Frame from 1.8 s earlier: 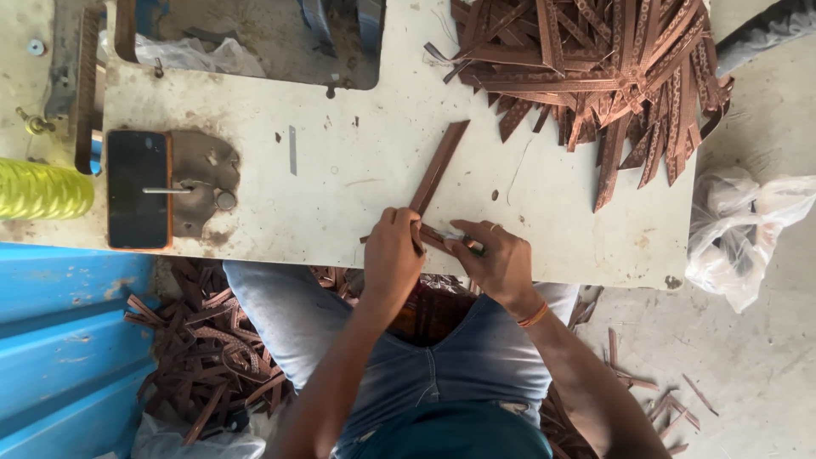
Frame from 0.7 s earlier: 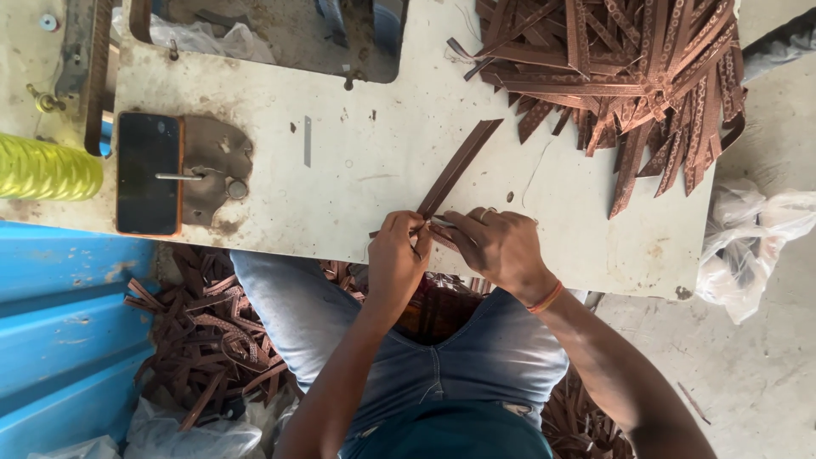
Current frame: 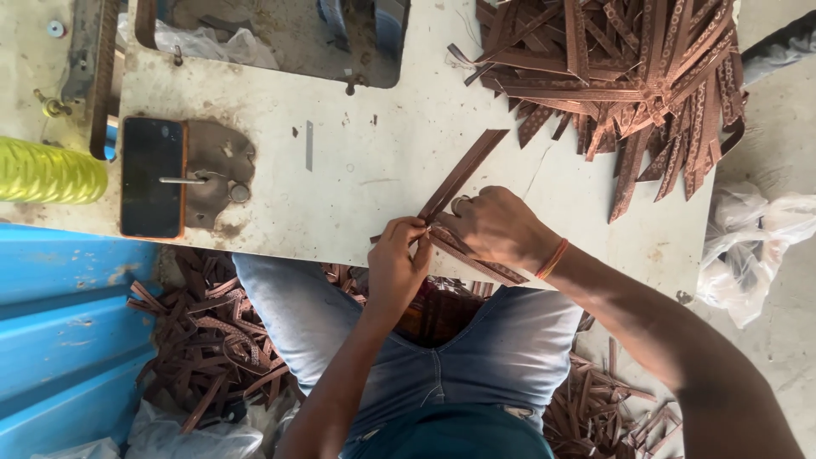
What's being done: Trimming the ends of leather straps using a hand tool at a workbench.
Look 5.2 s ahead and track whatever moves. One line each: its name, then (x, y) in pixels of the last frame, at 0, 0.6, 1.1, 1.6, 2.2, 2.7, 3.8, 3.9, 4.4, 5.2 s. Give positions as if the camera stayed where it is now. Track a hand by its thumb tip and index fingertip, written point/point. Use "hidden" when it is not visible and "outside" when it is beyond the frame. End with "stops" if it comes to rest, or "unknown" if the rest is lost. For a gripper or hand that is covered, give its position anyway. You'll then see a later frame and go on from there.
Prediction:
green-handled thread snips: (437, 226) (473, 226) (454, 226) (445, 228) (441, 225) (442, 227) (514, 226) (504, 234) (553, 191) (629, 123)
brown V-shaped leather strap: (433, 208) (436, 206) (437, 206) (437, 209) (434, 207) (436, 208) (492, 199) (483, 208) (255, 361) hidden
left hand: (426, 234)/(420, 231) (442, 229)/(430, 227) (428, 221)/(427, 221) (429, 223)/(428, 224) (428, 224)/(426, 223) (424, 225)/(425, 224) (378, 210)/(386, 211) (405, 231)/(406, 234) (414, 281)/(403, 275) (432, 284)/(414, 292)
right hand: (464, 236)/(448, 211) (456, 234)/(469, 210) (461, 236)/(462, 217) (443, 235)/(451, 224) (454, 227)/(459, 230) (444, 232)/(451, 224) (497, 233)/(508, 220) (498, 239)/(507, 222) (417, 277)/(404, 247) (618, 119)/(641, 120)

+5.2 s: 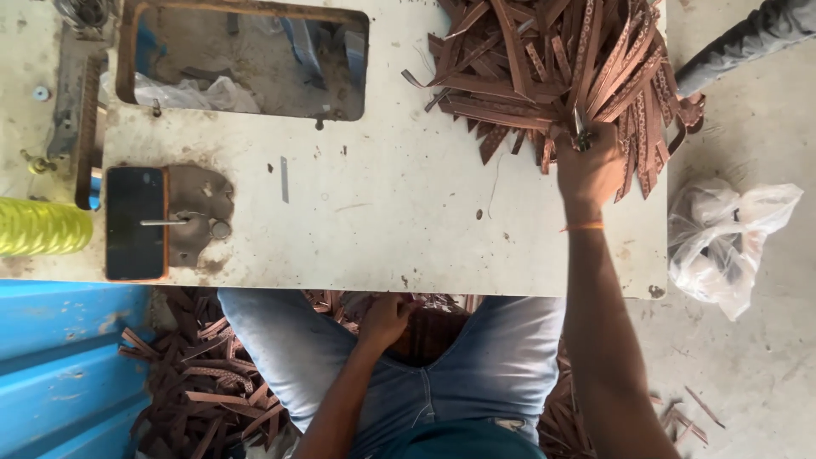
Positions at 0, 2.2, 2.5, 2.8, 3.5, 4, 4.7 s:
green-handled thread snips: (581, 133) (484, 228) (478, 231) stops
yellow-green plastic bottle: (41, 227) hidden (507, 264) outside outside outside hidden
brown V-shaped leather strap: (570, 117) (443, 208) stops
right hand: (567, 130)/(588, 129) (473, 306)/(513, 235) (479, 329)/(529, 249) (762, 304)/(795, 277) outside outside (669, 266)/(688, 246)

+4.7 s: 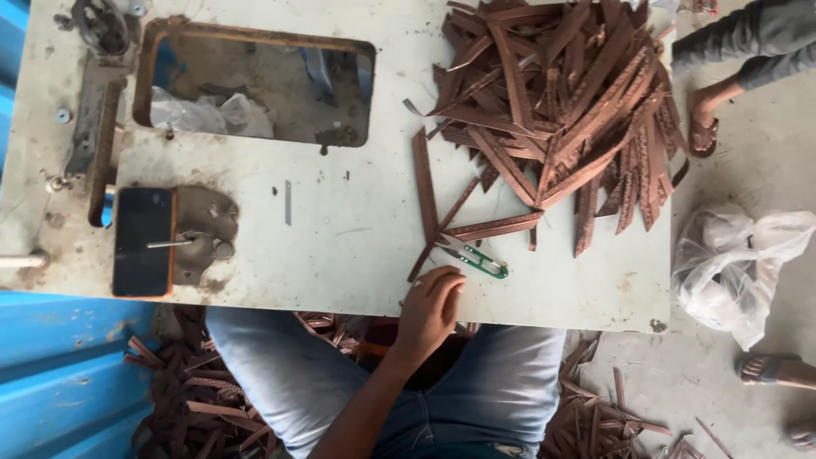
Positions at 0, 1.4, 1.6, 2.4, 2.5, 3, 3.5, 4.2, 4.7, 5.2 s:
green-handled thread snips: (476, 258) (512, 266) (516, 262) (469, 292) (471, 292) (484, 285) (464, 292) (461, 284) stops
brown V-shaped leather strap: (435, 235) (429, 245) (444, 261) (424, 270) (425, 263) (449, 255) (442, 250) (447, 260) stops
left hand: (461, 290)/(462, 280) (445, 245)/(436, 234) (455, 269)/(449, 257) (438, 280)/(421, 268) (434, 277)/(422, 272) (441, 267)/(440, 262) (437, 262)/(436, 258) (434, 275)/(438, 269) stops
right hand: (685, 310)/(707, 290) (511, 267)/(508, 252) (501, 258)/(497, 253) (466, 300)/(465, 277) (465, 301)/(466, 278) (478, 290)/(480, 271) (463, 294)/(469, 277) (467, 293)/(466, 275) stops

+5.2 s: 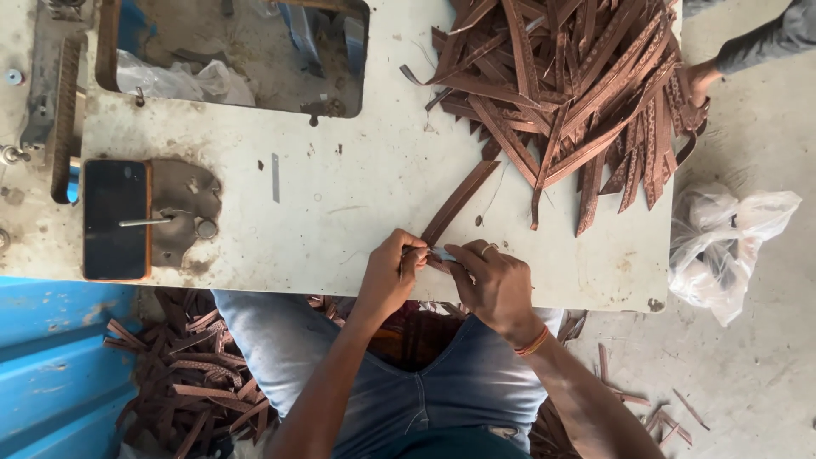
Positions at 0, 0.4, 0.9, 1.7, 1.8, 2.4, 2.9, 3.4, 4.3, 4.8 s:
brown V-shaped leather strap: (431, 237) (434, 240) (431, 237) (430, 238) (429, 237) (425, 238) (425, 238) (432, 241) (424, 233) (415, 244)
left hand: (420, 248)/(421, 246) (418, 249)/(419, 247) (415, 247)/(417, 245) (415, 246)/(417, 247) (413, 246)/(415, 247) (404, 248)/(405, 245) (406, 264)/(412, 247) (402, 254)/(401, 248) (394, 251)/(393, 247) (373, 261)/(378, 257)
right hand: (451, 262)/(450, 248) (454, 255)/(446, 250) (447, 264)/(443, 248) (445, 259)/(442, 251) (445, 259)/(446, 249) (447, 263)/(459, 238) (431, 258)/(433, 249) (444, 262)/(455, 247) (433, 262)/(427, 240) (439, 276)/(452, 250)

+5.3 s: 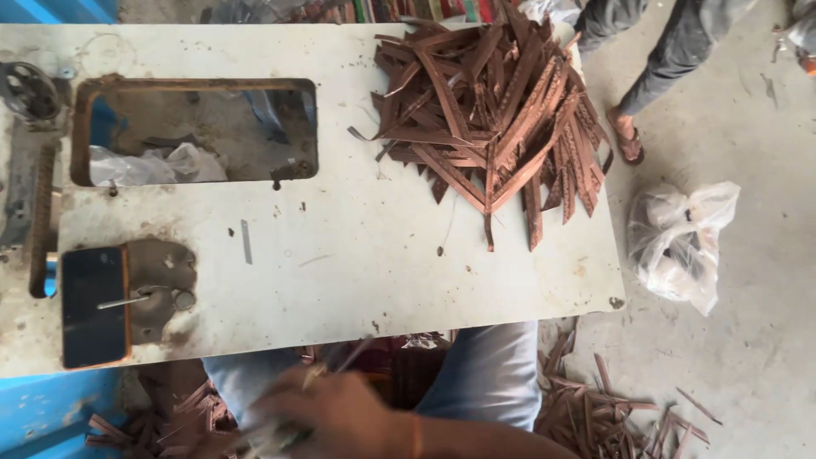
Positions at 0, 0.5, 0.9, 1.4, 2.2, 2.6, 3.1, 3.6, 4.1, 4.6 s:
green-handled thread snips: (283, 436) (508, 226) (482, 224) (509, 196) (443, 268) (428, 270) (433, 295) (413, 294) stops
brown V-shaped leather strap: (488, 209) (487, 218) (477, 220) (442, 265) (395, 282) stops
right hand: (299, 431)/(275, 390) (489, 225)/(499, 206) (480, 232)/(480, 204) (492, 197)/(486, 188) (443, 275)/(442, 260) (432, 270)/(429, 264) (432, 295)/(428, 276) (420, 298)/(416, 286) stops

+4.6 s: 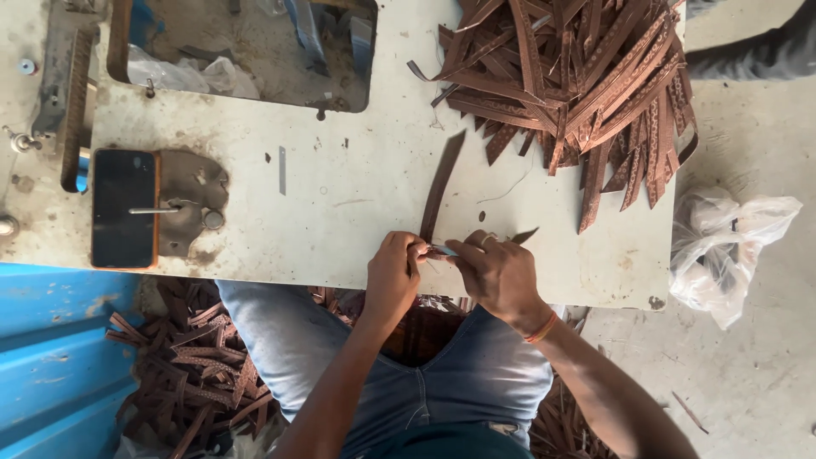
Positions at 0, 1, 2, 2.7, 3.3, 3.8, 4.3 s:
green-handled thread snips: (444, 251) (439, 249) (453, 252) (444, 253) (437, 252) (433, 252) (469, 258)
right hand: (451, 256)/(450, 245) (458, 252)/(447, 243) (452, 255)/(451, 241) (452, 262)/(448, 250) (443, 255)/(444, 248) (452, 252)/(452, 248) (459, 261)/(467, 252)

